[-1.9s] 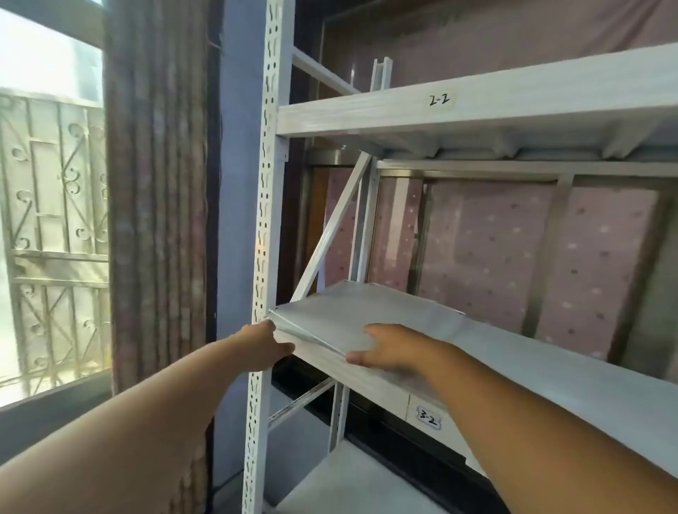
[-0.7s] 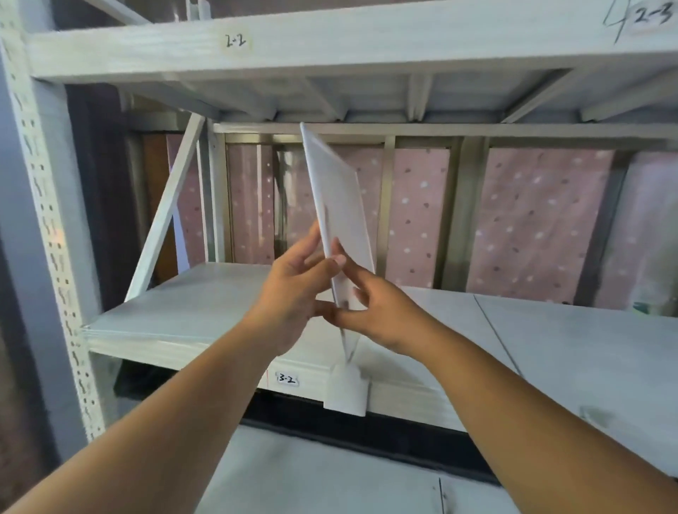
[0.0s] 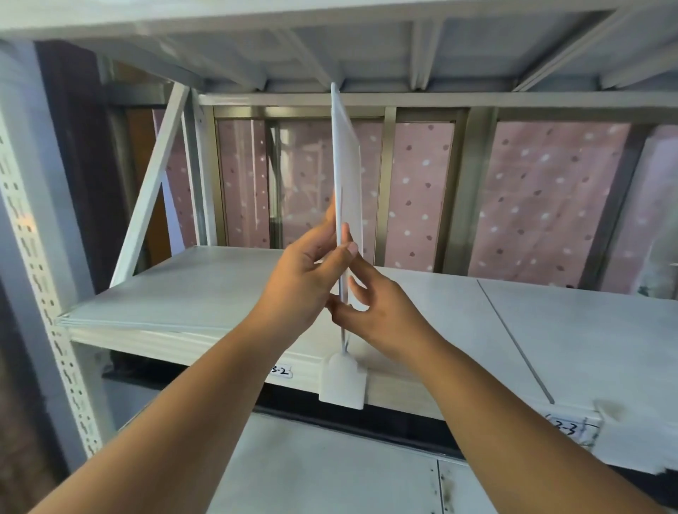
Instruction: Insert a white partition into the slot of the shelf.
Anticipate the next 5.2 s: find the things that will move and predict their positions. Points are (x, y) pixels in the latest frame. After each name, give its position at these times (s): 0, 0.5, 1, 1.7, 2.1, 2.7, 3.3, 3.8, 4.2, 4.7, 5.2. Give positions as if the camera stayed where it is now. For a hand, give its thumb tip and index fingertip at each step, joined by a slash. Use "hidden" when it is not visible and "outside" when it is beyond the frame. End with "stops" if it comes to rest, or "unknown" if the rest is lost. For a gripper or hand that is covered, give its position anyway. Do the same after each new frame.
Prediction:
white translucent partition panel: (345, 207) (351, 206) (353, 206) (377, 211) (372, 211) (372, 214) (366, 230) (316, 276) (343, 218) (369, 212) (362, 209)
left hand: (347, 243)/(349, 209) (351, 248)/(364, 210) (353, 249)/(361, 217) (354, 264)/(376, 254) (356, 259)/(363, 262) (357, 274)/(369, 263) (291, 272)/(268, 289) (294, 294)/(287, 305) (319, 250)/(345, 221) (354, 248)/(389, 223) (344, 247)/(377, 213)
right hand: (323, 299)/(340, 226) (329, 305)/(342, 236) (325, 308)/(345, 245) (331, 301)/(368, 230) (331, 294)/(368, 228) (323, 310)/(373, 233) (326, 330)/(375, 254) (335, 338)/(339, 318) (329, 328)/(336, 283) (342, 322)/(348, 282) (337, 327)/(346, 278)

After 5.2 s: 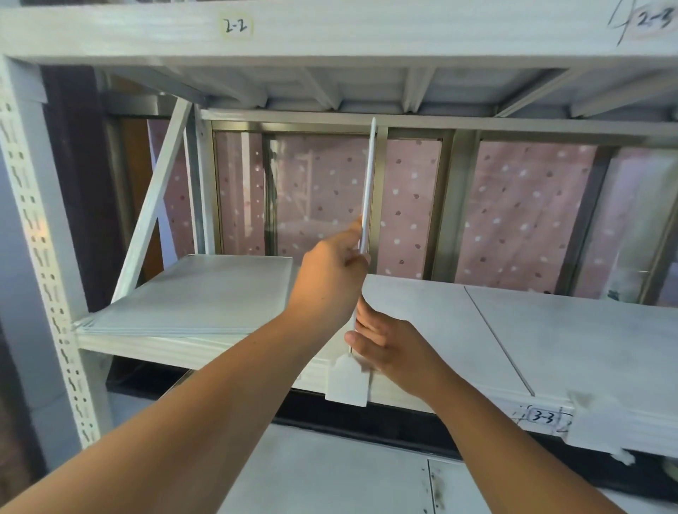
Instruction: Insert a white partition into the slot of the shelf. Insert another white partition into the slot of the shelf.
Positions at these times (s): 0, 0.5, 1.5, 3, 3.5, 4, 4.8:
white translucent partition panel: (366, 225) (380, 232) (367, 236) stops
white translucent partition panel: (199, 294) (199, 294) (199, 294) (202, 290) (178, 299) (146, 283) hidden
left hand: (351, 259)/(380, 229) (361, 278)/(359, 286) (350, 289)/(343, 308) (149, 312)/(117, 311) (126, 326)/(69, 332) (131, 299)/(115, 270) (585, 491)/(542, 170)
right hand: (344, 331)/(350, 287) (352, 331)/(354, 293) (348, 346)/(351, 321) (205, 324)/(240, 294) (196, 350)/(227, 334) (185, 339)/(198, 304) outside/(455, 436)

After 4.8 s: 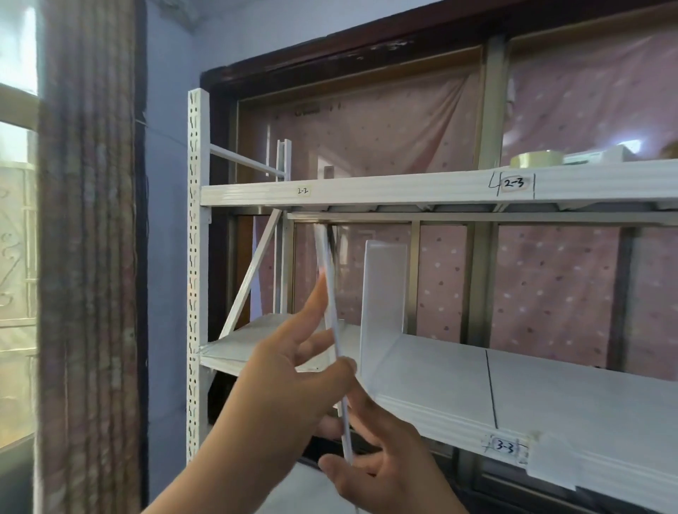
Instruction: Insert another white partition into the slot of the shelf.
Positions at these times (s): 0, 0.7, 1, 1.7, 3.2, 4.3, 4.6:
white translucent partition panel: (337, 355) (548, 383) (559, 383) (524, 309) (548, 313) (545, 324) (539, 326)
left hand: (354, 361)/(335, 280) outside/(674, 253) (616, 383)/(587, 283) (567, 361)/(546, 312) (564, 356)/(559, 310) (560, 380)/(572, 363) (562, 383)/(553, 353)
right hand: (316, 464)/(342, 363) outside/(514, 427) (582, 496)/(576, 382) (536, 376)/(528, 345) (543, 379)/(548, 338) (538, 395)/(545, 361) (541, 396)/(541, 360)

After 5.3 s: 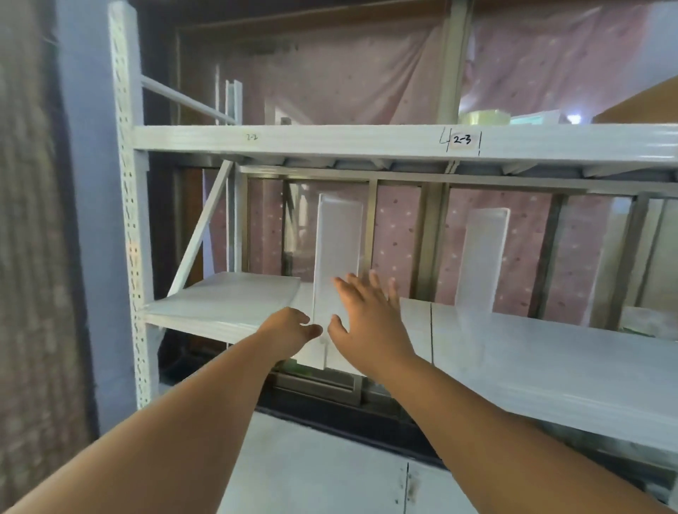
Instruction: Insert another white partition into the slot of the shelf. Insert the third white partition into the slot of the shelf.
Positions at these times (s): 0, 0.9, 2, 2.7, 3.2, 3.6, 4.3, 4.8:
white translucent partition panel: (228, 299) (224, 299) (204, 279) (246, 297) (319, 364) (518, 418) outside outside
left hand: (321, 324)/(306, 324) (166, 333)/(160, 344) (177, 287)/(184, 283) (248, 320)/(247, 279) outside/(353, 357) outside outside outside
right hand: (331, 310)/(334, 273) (226, 330)/(247, 306) (187, 311)/(200, 288) (214, 339)/(222, 276) outside/(313, 392) outside outside outside

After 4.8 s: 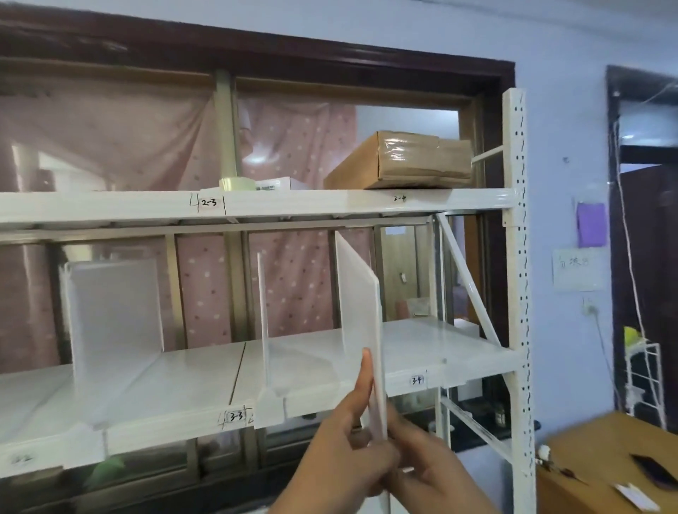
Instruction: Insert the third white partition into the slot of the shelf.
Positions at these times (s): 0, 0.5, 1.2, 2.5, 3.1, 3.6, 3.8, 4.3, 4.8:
white translucent partition panel: (362, 344) (346, 327) (403, 288) (428, 287) (428, 283) (426, 282) (424, 284) (426, 287) (417, 292)
left hand: (397, 460)/(383, 353) (370, 369)/(347, 310) (430, 311)/(411, 283) (451, 302)/(438, 286) (454, 296)/(442, 282) (450, 296)/(441, 283) (447, 299)/(438, 287) (445, 306)/(439, 293) (435, 327)/(428, 313)
right hand: (369, 463)/(360, 394) (344, 379)/(341, 333) (418, 323)/(410, 296) (442, 318)/(433, 306) (444, 313)/(435, 300) (442, 315)/(433, 300) (441, 315)/(432, 308) (441, 322)/(437, 319) (441, 334)/(429, 314)

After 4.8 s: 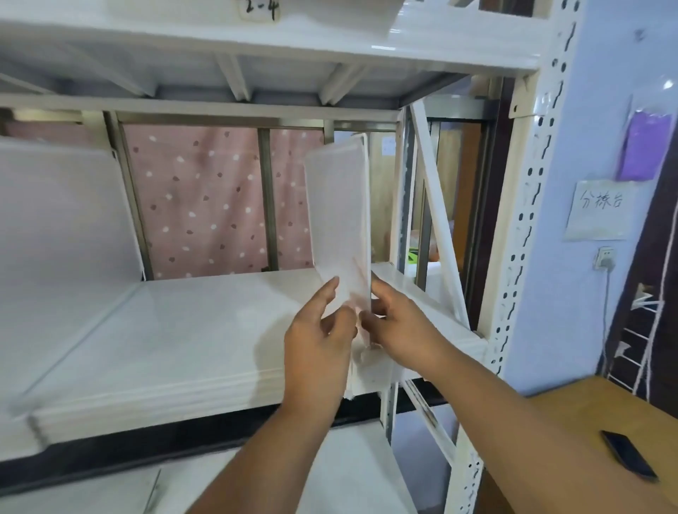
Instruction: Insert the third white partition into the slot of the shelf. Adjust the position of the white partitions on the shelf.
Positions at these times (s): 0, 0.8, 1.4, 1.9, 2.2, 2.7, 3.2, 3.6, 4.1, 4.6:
white translucent partition panel: (341, 233) (349, 233) (349, 233) (346, 232) (343, 235) (342, 236) (331, 238) (324, 236) (316, 239) (315, 239)
white plastic slotted clip: (371, 373) (373, 368) (374, 367) (362, 370) (356, 372) (351, 374) (341, 375) (332, 376) stops
left hand: (343, 302)/(339, 275) (338, 395)/(404, 379) (372, 372)/(392, 366) (375, 389)/(387, 375) (372, 397)/(379, 379) (365, 398)/(372, 384) (352, 401)/(356, 382) (345, 404)/(350, 384) (336, 400)/(344, 383) (84, 435)/(133, 431)
right hand: (359, 310)/(345, 275) (392, 373)/(374, 328) (386, 369)/(372, 323) (371, 371)/(370, 320) (360, 368)/(370, 319) (355, 377)/(375, 326) (340, 382)/(378, 345) (332, 383)/(377, 349) (319, 386)/(375, 350) (328, 365)/(374, 358)

